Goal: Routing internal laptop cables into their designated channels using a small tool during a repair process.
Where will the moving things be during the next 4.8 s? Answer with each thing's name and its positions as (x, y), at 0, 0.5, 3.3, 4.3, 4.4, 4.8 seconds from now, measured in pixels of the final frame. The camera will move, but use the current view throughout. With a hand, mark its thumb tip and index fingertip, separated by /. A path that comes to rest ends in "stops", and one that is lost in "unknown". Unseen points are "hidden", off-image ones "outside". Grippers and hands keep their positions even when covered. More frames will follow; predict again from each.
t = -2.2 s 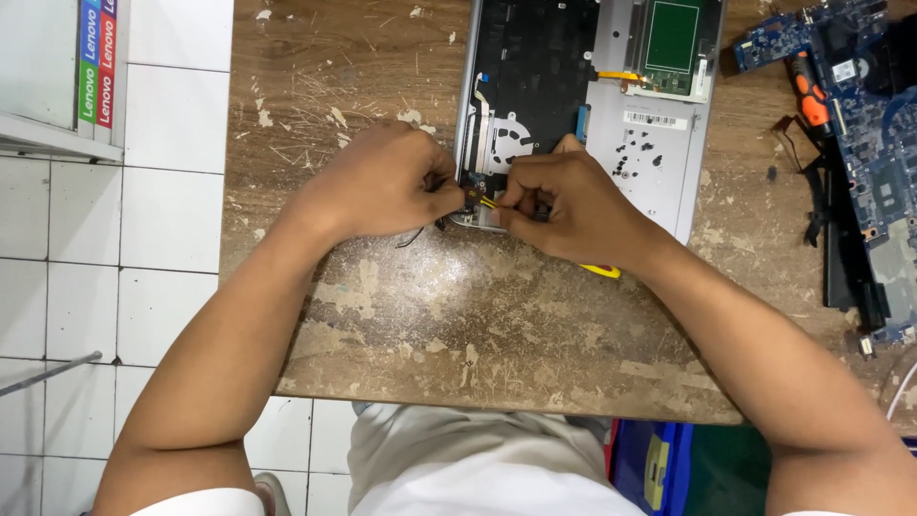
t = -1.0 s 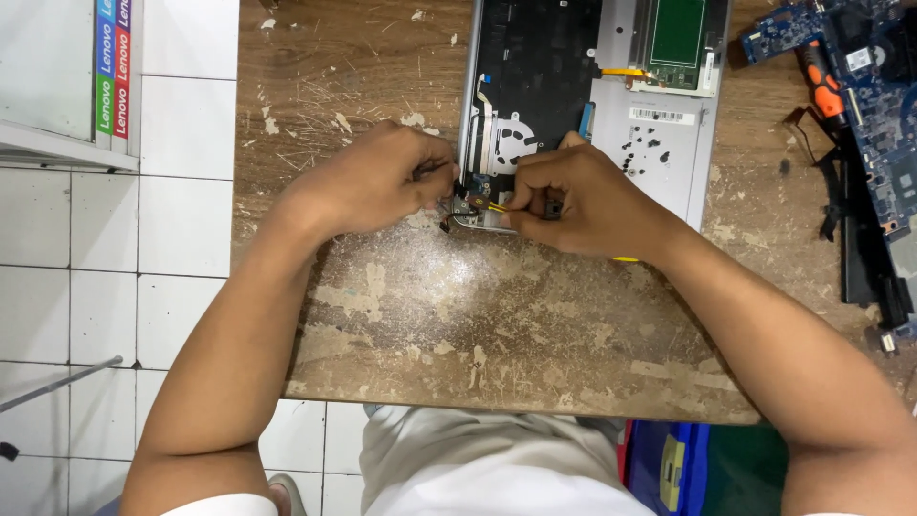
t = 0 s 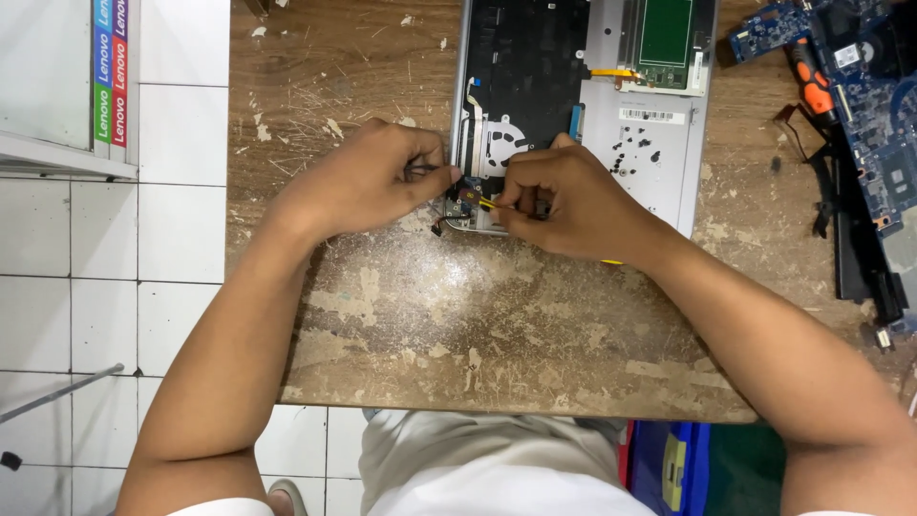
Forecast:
thin black cables: (441, 201) (441, 203) (439, 201) (435, 227) stops
left hand: (446, 184)/(438, 198) (445, 189)/(441, 200) (541, 19)/outside (450, 213)/(454, 203) (449, 214)/(452, 203) (448, 216)/(449, 212)
right hand: (499, 214)/(505, 216) (500, 208)/(506, 206) (502, 223)/(521, 222) (506, 194)/(498, 173) (504, 191)/(491, 174) (503, 194)/(485, 192)

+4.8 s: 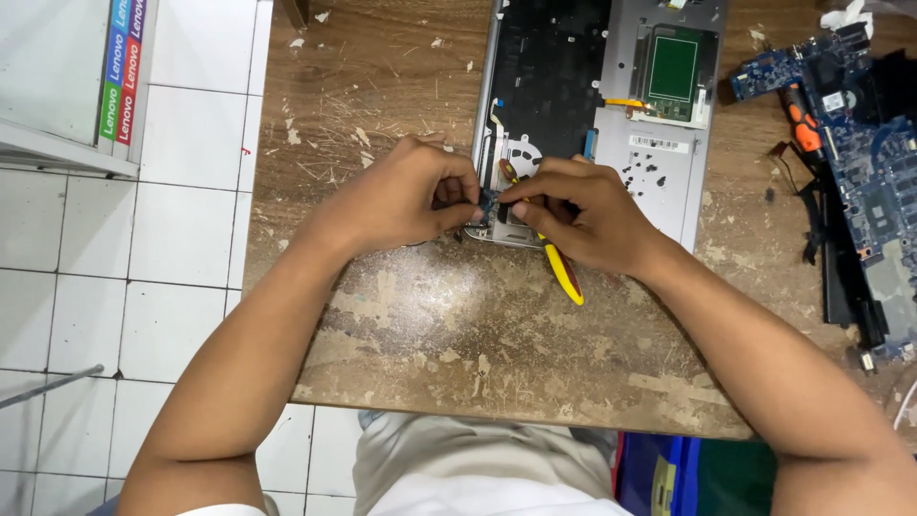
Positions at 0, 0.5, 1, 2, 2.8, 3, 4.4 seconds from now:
yellow toothbrush: (543, 236) (561, 207) (577, 215) (586, 185) (580, 217) (564, 232) (564, 233)
thin black cables: (453, 229) (456, 224) (469, 233) (457, 247) (450, 249) stops
left hand: (464, 222)/(466, 218) (471, 222)/(473, 216) (483, 231)/(486, 223) (478, 243)/(478, 236) (469, 247)/(469, 239) stops
right hand: (518, 203)/(502, 201) (543, 192)/(520, 173) (555, 198)/(532, 187) (576, 166)/(574, 97) (539, 219)/(541, 224) (533, 227)/(527, 226) (533, 228)/(529, 227)

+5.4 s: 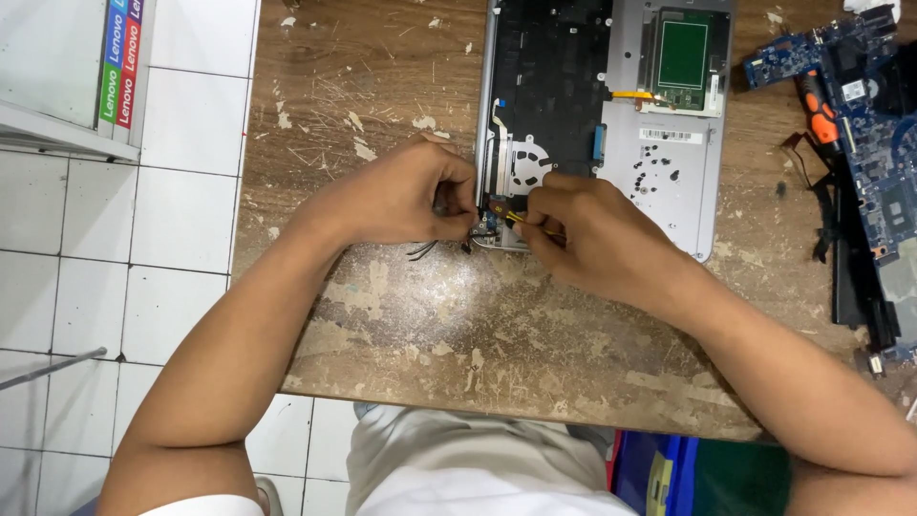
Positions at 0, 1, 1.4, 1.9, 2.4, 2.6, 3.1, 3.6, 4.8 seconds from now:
yellow toothbrush: (565, 236) (563, 239) (571, 241) (568, 232) (567, 222) (565, 215) (565, 210) (567, 204) (563, 236)
right hand: (535, 233)/(533, 239) (533, 243)/(531, 252) (539, 245)/(539, 258) (541, 238)/(539, 248) (536, 223)/(536, 230) (530, 220)/(535, 225) (529, 216)/(540, 221) (528, 206)/(545, 215) (527, 220)/(521, 227)

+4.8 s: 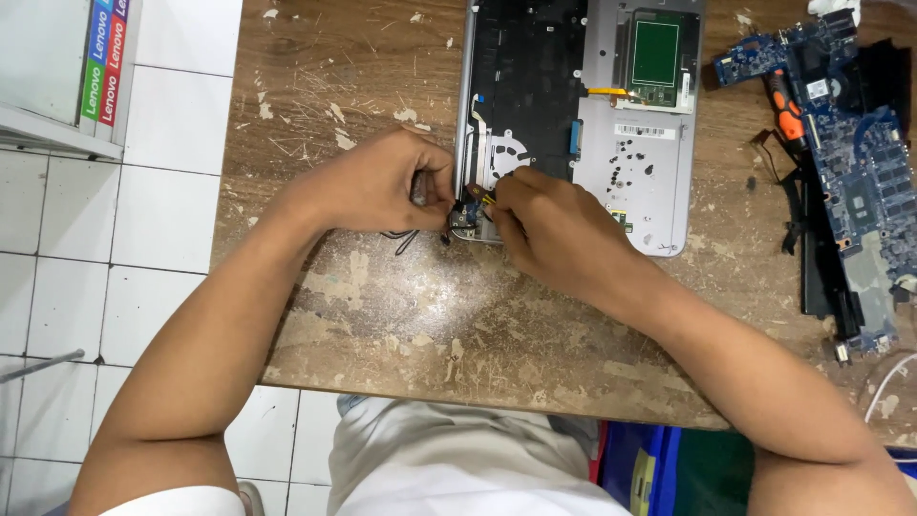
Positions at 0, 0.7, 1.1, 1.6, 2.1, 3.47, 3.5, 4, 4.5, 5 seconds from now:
yellow toothbrush: (542, 226) (543, 220) (542, 213) (545, 205) (537, 225) (532, 240) (535, 241) (532, 213) (534, 209) (532, 222)
right hand: (506, 211)/(500, 219) (520, 220)/(508, 222) (514, 204)/(503, 210) (515, 198)/(507, 204) (509, 219)/(494, 218) (506, 234)/(500, 244) (506, 232)/(502, 241) (504, 211)/(503, 218) (502, 214)/(504, 221) (506, 226)/(494, 228)

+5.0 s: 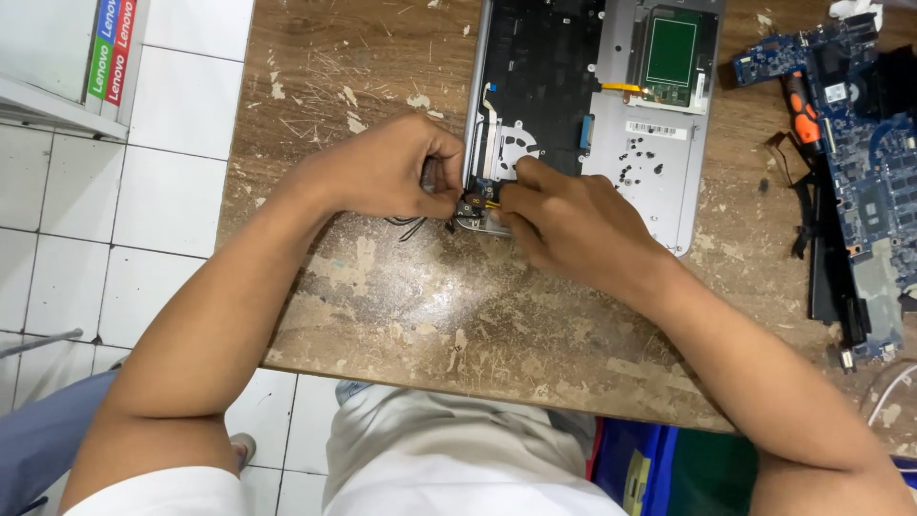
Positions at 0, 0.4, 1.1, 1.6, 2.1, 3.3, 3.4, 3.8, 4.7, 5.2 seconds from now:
yellow toothbrush: (542, 214) (544, 225) (561, 189) (557, 182) (555, 184) (559, 174) (562, 172) (544, 214) (551, 194) (547, 213)
right hand: (515, 216)/(503, 219) (519, 228)/(504, 232) (517, 194)/(521, 202) (514, 192)/(520, 199) (511, 193)/(519, 199) (510, 176)/(525, 188) (513, 170)/(525, 182) (513, 209)/(509, 214) (522, 196)/(515, 199) (519, 210)/(515, 220)

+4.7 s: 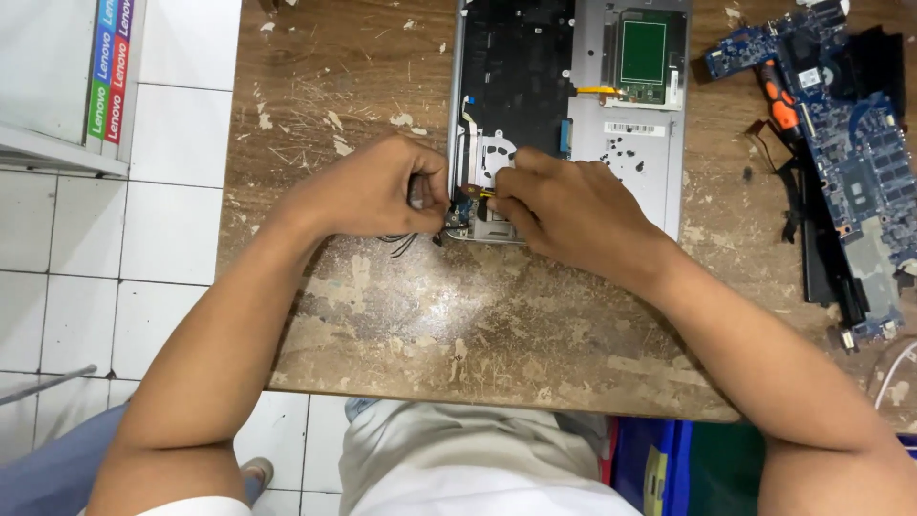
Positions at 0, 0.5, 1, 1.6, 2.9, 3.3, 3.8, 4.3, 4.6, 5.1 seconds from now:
yellow toothbrush: (539, 202) (536, 220) (531, 222) (528, 213) (518, 188) (524, 176) (519, 188) (526, 184) (523, 184) (535, 200)
thin black cables: (420, 234) (420, 233) (421, 235) (423, 235) (424, 221) (422, 218) stops
left hand: (437, 228)/(440, 221) (438, 226)/(438, 216) (437, 226)/(440, 217) (438, 225)/(442, 215) (444, 209)/(454, 205) (440, 204)/(453, 207) (446, 201)/(452, 205) stops
right hand: (510, 205)/(504, 209) (508, 219)/(506, 229) (500, 226)/(495, 232) (505, 214)/(502, 225) (505, 209)/(479, 215) (510, 200)/(486, 208) (498, 207)/(478, 215) (502, 205)/(480, 213) (506, 203)/(487, 213) (519, 210)/(508, 216)

